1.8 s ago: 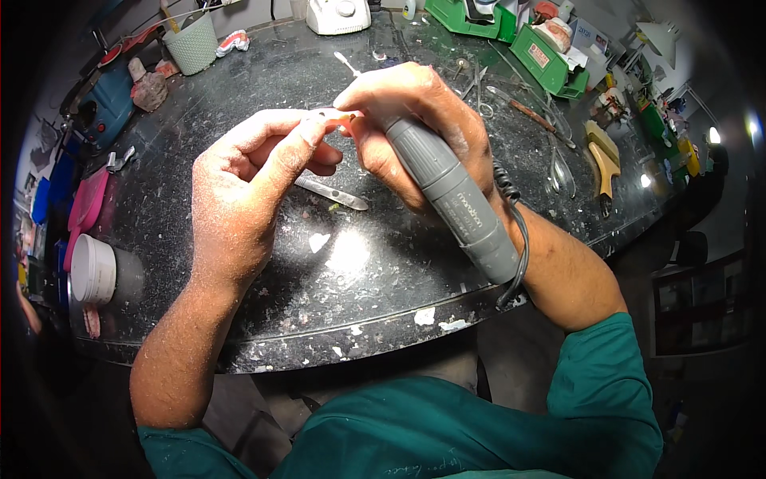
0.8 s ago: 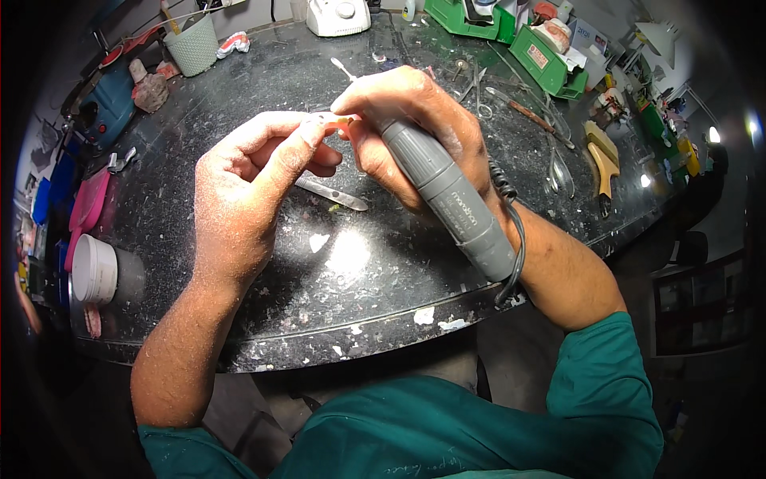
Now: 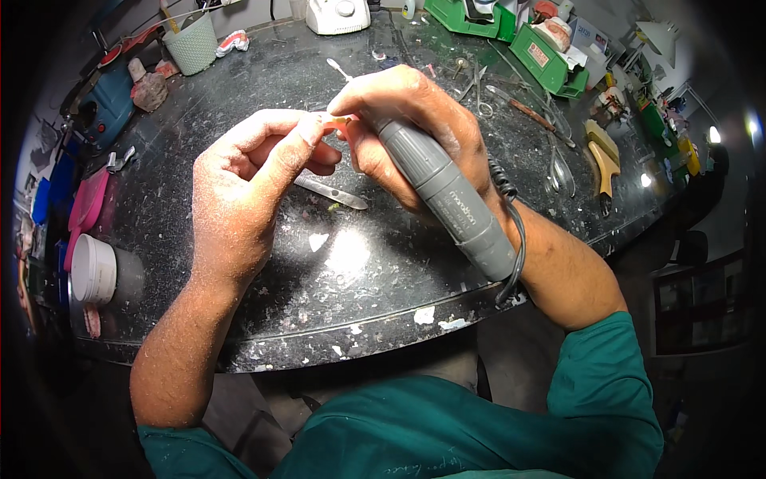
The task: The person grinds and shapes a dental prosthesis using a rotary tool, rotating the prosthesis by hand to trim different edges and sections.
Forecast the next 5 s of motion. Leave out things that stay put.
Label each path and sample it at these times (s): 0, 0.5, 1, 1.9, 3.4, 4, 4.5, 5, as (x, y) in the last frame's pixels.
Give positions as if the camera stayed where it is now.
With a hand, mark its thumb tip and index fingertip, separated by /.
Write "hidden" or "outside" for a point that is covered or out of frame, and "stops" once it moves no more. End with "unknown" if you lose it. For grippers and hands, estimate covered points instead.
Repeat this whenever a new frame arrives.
pink dental prosthesis: (333, 121) (333, 123) (333, 124) (333, 124) (301, 88) (314, 93) (311, 93) (305, 95)
gray rotary handpiece: (438, 184) (437, 185) (437, 185) (437, 186) (490, 158) (450, 172) (453, 173) (450, 182)
left hand: (311, 124)/(327, 123) (313, 128)/(327, 122) (311, 128)/(327, 124) (313, 128)/(326, 122) (262, 113)/(303, 105) (268, 114)/(312, 112) stops
right hand: (355, 128)/(341, 97) (353, 142)/(343, 106) (353, 132)/(340, 99) (354, 131)/(341, 101) (387, 113)/(387, 68) (358, 148)/(358, 100) (354, 175)/(351, 114) (356, 179)/(348, 123)

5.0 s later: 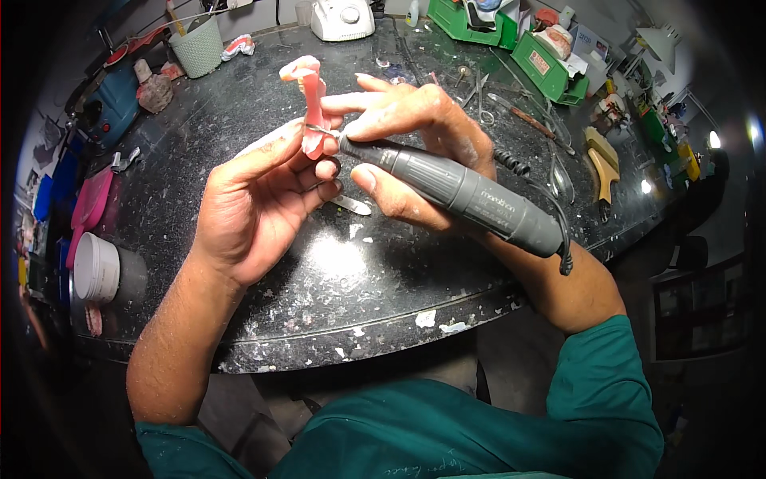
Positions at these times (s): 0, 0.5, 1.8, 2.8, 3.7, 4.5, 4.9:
pink dental prosthesis: (312, 102) (309, 104) (313, 105) (310, 85) (306, 105) (292, 102) (292, 104)
gray rotary handpiece: (452, 189) (455, 194) (463, 175) (456, 150) (460, 146) (461, 167) (459, 171)
left hand: (274, 124)/(319, 121) (274, 125)/(322, 115) (278, 129)/(325, 114) (297, 111)/(297, 110) (310, 125)/(306, 92) (304, 125)/(303, 100) (302, 126)/(301, 98)
right hand: (362, 185)/(355, 131) (360, 189)/(353, 139) (370, 166)/(367, 122) (353, 125)/(366, 74) (361, 112)/(361, 86) (370, 138)/(377, 99) (360, 148)/(372, 105)

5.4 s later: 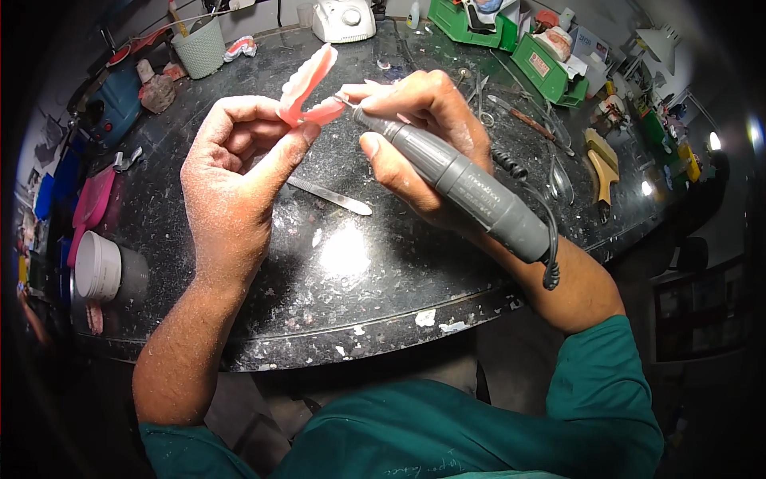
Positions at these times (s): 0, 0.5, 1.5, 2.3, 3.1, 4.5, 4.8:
gray rotary handpiece: (457, 178) (457, 178) (457, 179) (461, 182) (460, 181) (447, 195) (447, 193)
right hand: (366, 146)/(377, 107) (361, 153)/(372, 112) (365, 154)/(373, 109) (379, 141)/(383, 102) (376, 142)/(378, 102) (363, 166)/(361, 121) (364, 161)/(363, 121)

